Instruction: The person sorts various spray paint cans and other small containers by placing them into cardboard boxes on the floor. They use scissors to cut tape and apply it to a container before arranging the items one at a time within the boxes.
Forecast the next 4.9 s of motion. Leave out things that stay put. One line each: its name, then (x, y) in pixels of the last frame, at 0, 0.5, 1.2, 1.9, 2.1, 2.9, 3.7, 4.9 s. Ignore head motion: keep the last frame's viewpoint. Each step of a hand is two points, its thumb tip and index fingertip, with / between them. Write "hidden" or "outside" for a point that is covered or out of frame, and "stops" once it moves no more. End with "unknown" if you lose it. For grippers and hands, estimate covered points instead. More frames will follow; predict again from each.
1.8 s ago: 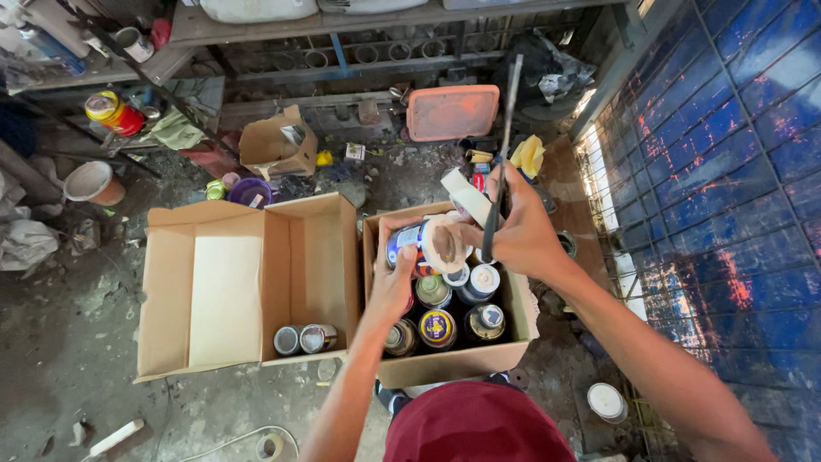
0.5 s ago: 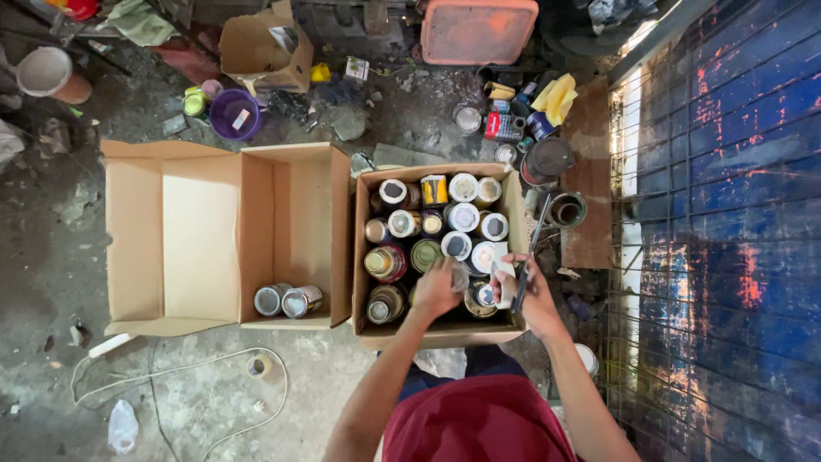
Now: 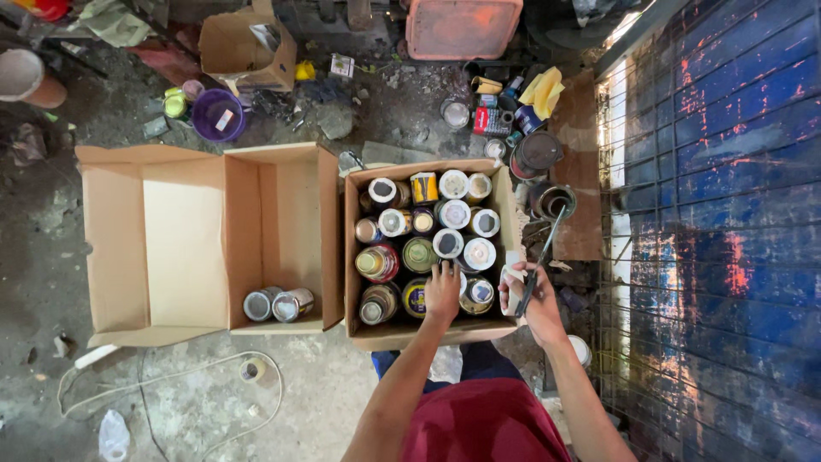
black-handled scissors: (539, 263) (513, 268) (438, 270) (497, 266) (518, 264) (502, 271) (494, 266) (617, 405)
masking tape roll: (514, 280) (493, 294) (428, 264) (482, 263) (504, 258) (494, 265) (463, 263) (612, 322)
small paint can with taped rim: (455, 282) (457, 280) (259, 203) (406, 277) (448, 275) (454, 266) (441, 280) (441, 280)
blue and white Auto Bright can: (294, 304) (294, 304) (294, 304) (294, 304) (294, 304) (294, 304) (294, 294) (480, 274)
left hand: (450, 291)/(455, 265) (460, 299)/(447, 265) (279, 207)/(243, 196) (414, 297)/(396, 256) (451, 294)/(438, 265) (461, 282)/(453, 260) (302, 306)/(276, 279) (514, 332)/(485, 248)
right hand: (511, 280)/(515, 270) (489, 284)/(494, 271) (422, 290)/(432, 257) (466, 277)/(494, 267) (489, 269)/(518, 260) (481, 280)/(506, 266) (460, 286)/(476, 265) (651, 412)/(614, 347)

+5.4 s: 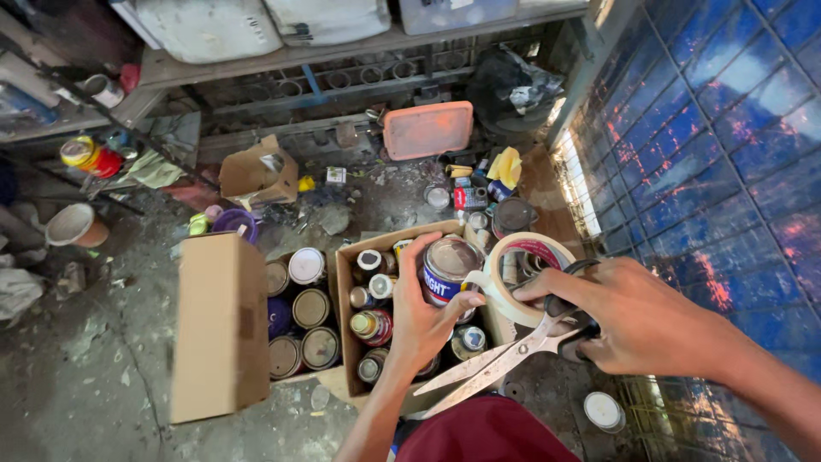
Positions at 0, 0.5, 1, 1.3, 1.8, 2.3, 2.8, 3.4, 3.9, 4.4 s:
black-handled scissors: (532, 344) (502, 337) (481, 282) (503, 284) (523, 302) (470, 319) (483, 290) (483, 275) (488, 280) (494, 299)
masking tape roll: (531, 277) (502, 273) (498, 267) (511, 272) (579, 274) (538, 293) (523, 290) (515, 289) (520, 289) (538, 299)
blue and white Auto Bright can: (452, 272) (432, 277) (433, 307) (435, 310) (388, 276) (440, 283) (447, 305) (453, 299) (453, 308) (466, 316)
left hand: (490, 297)/(437, 235) (451, 287)/(412, 246) (439, 308)/(420, 263) (443, 309)/(423, 259) (408, 279)/(385, 250) (481, 322)/(431, 250) (463, 306)/(434, 256) (477, 309)/(443, 255) (448, 294)/(441, 262) (444, 292)/(467, 255)
right hand: (577, 352)/(524, 291) (553, 341)/(498, 290) (526, 313)/(507, 257) (540, 313)/(536, 263) (558, 323)/(566, 276) (527, 344)/(522, 289) (522, 327)/(527, 269) (516, 316)/(532, 270) (527, 324)/(528, 276) (546, 338)/(535, 275)

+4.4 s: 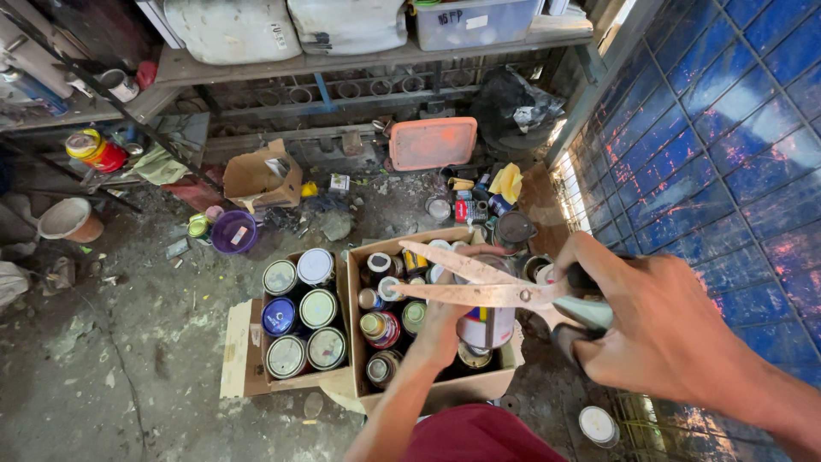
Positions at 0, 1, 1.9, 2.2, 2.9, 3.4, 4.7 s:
black-handled scissors: (527, 295) (562, 234) (508, 281) (521, 297) (504, 282) (497, 299) (531, 316)
masking tape roll: (571, 295) (623, 254) (599, 251) (602, 244) (567, 258) (572, 268) (571, 287)
blue and white Auto Bright can: (485, 318) (493, 312) (483, 274) (478, 267) (468, 279) (469, 275) (453, 278)
left hand: (477, 288)/(496, 256) (505, 304)/(501, 280) (515, 297)/(465, 237) (507, 285)/(465, 229) (497, 284)/(462, 244) (494, 286)/(466, 247) (461, 278)/(448, 259)
right hand: (578, 333)/(568, 273) (598, 275)/(610, 225) (548, 296)/(572, 268) (541, 282)/(581, 267) (534, 286)/(557, 269) (535, 320)/(551, 280) (578, 342)/(579, 290)

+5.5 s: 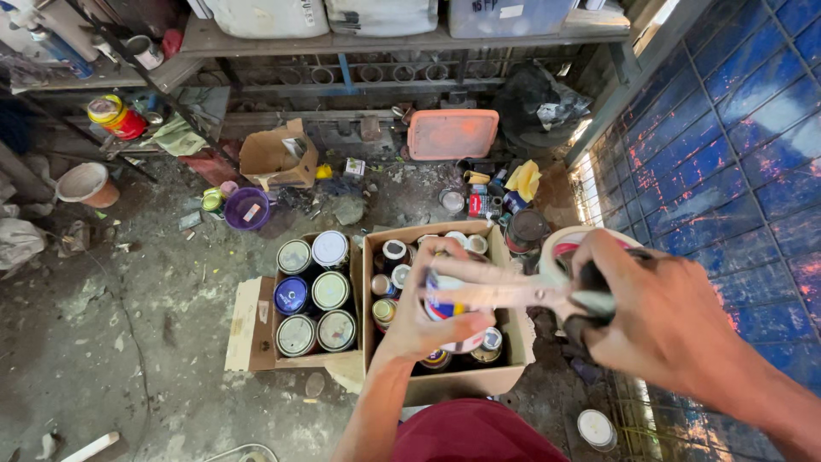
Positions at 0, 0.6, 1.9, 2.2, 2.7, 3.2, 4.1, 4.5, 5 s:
black-handled scissors: (539, 295) (533, 268) (552, 248) (547, 253) (556, 262) (564, 260) (576, 271) (582, 274) (585, 273)
masking tape roll: (584, 266) (559, 262) (574, 251) (567, 253) (565, 270) (570, 269) (576, 271) (576, 275) (578, 267)
blue and white Auto Bright can: (453, 305) (448, 297) (468, 293) (463, 299) (460, 298) (461, 293) (465, 288) (463, 298) (465, 296)
left hand: (486, 327)/(464, 258) (461, 316)/(463, 269) (475, 308)/(474, 263) (482, 329)/(486, 270) (470, 330)/(474, 274) (474, 323)/(476, 268) (488, 316)/(477, 257) (488, 329)/(478, 266) (483, 323)/(485, 267)
right hand: (593, 324)/(593, 273) (567, 301)/(574, 252) (565, 286)/(591, 246) (567, 289)/(589, 247) (577, 307)/(589, 256) (584, 308)/(599, 267) (579, 308)/(605, 267) (578, 307)/(610, 270) (583, 314)/(612, 269)

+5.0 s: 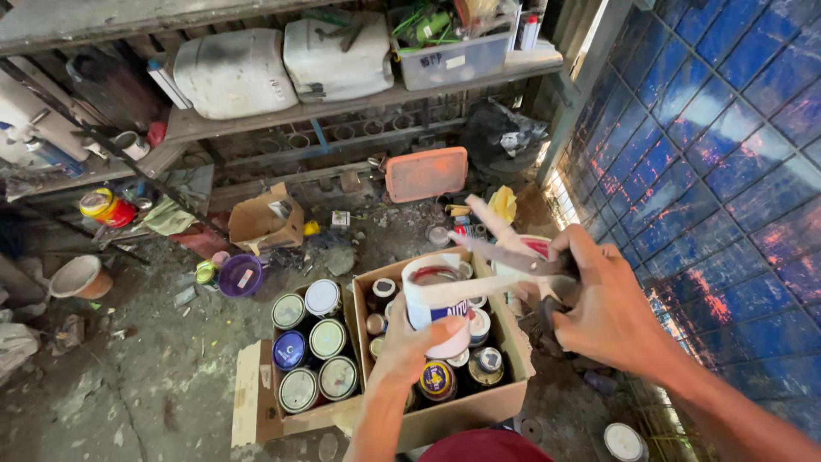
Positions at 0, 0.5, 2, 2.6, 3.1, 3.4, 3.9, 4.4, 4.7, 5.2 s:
black-handled scissors: (535, 266) (539, 260) (569, 287) (572, 292) (572, 313) (555, 291) (548, 267) (552, 282) (541, 283) (543, 294)
masking tape roll: (529, 262) (537, 267) (539, 265) (565, 273) (564, 278) (554, 268) (537, 254) (540, 257) (543, 256) (527, 286)
blue and white Auto Bright can: (437, 307) (452, 308) (434, 307) (439, 305) (434, 289) (441, 301) (446, 293) (443, 297) (435, 293) (435, 303)
left hand: (456, 328)/(453, 278) (461, 324)/(463, 285) (460, 331)/(454, 281) (462, 327)/(452, 273) (460, 309)/(444, 265) (473, 324)/(447, 271) (465, 311)/(453, 271) (462, 312)/(450, 268) (450, 310)/(440, 268) (465, 334)/(442, 263)
right hand: (542, 303)/(555, 258) (539, 296)/(562, 256) (552, 310)/(573, 272) (583, 319)/(597, 275) (596, 339)/(594, 288) (576, 318)/(583, 275) (548, 294)/(565, 258) (560, 306)/(570, 264) (561, 313)/(564, 269) (550, 318)/(560, 283)

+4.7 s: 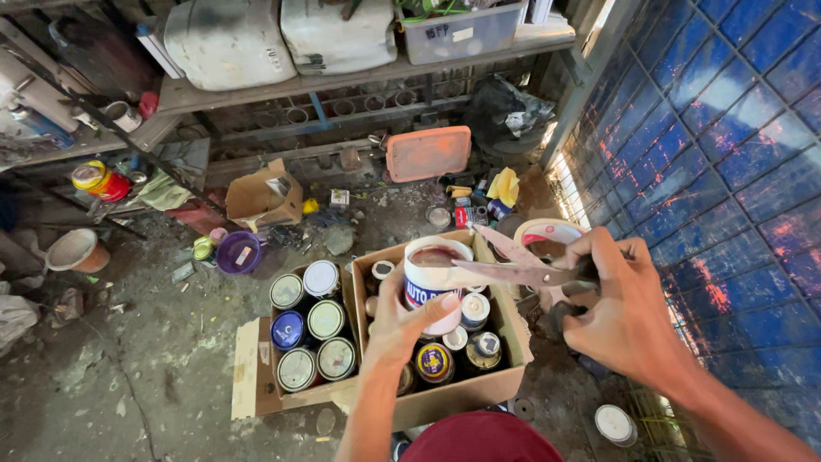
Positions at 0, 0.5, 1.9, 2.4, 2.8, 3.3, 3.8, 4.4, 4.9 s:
black-handled scissors: (548, 276) (550, 287) (567, 284) (507, 263) (502, 275) (522, 271) (526, 277) (545, 275) (604, 268)
masking tape roll: (552, 248) (533, 278) (475, 314) (467, 319) (434, 316) (434, 315) (476, 295) (505, 272) (521, 297)
blue and white Auto Bright can: (436, 282) (436, 295) (428, 261) (409, 248) (417, 251) (415, 230) (453, 225) (426, 232) (360, 227)
left hand: (452, 301)/(442, 256) (467, 328)/(444, 253) (450, 309)/(440, 212) (422, 294)/(428, 196) (423, 296)/(436, 194) (430, 272)/(427, 170) (476, 266)/(468, 167) (460, 269)/(439, 175) (409, 251)/(377, 157)
right hand: (567, 307)/(573, 262) (555, 312)/(568, 276) (584, 331)/(523, 241) (536, 329)/(479, 232) (528, 335)/(483, 263) (546, 324)/(517, 241) (470, 289)/(511, 281) (501, 275)/(531, 271) (526, 293)/(564, 291)

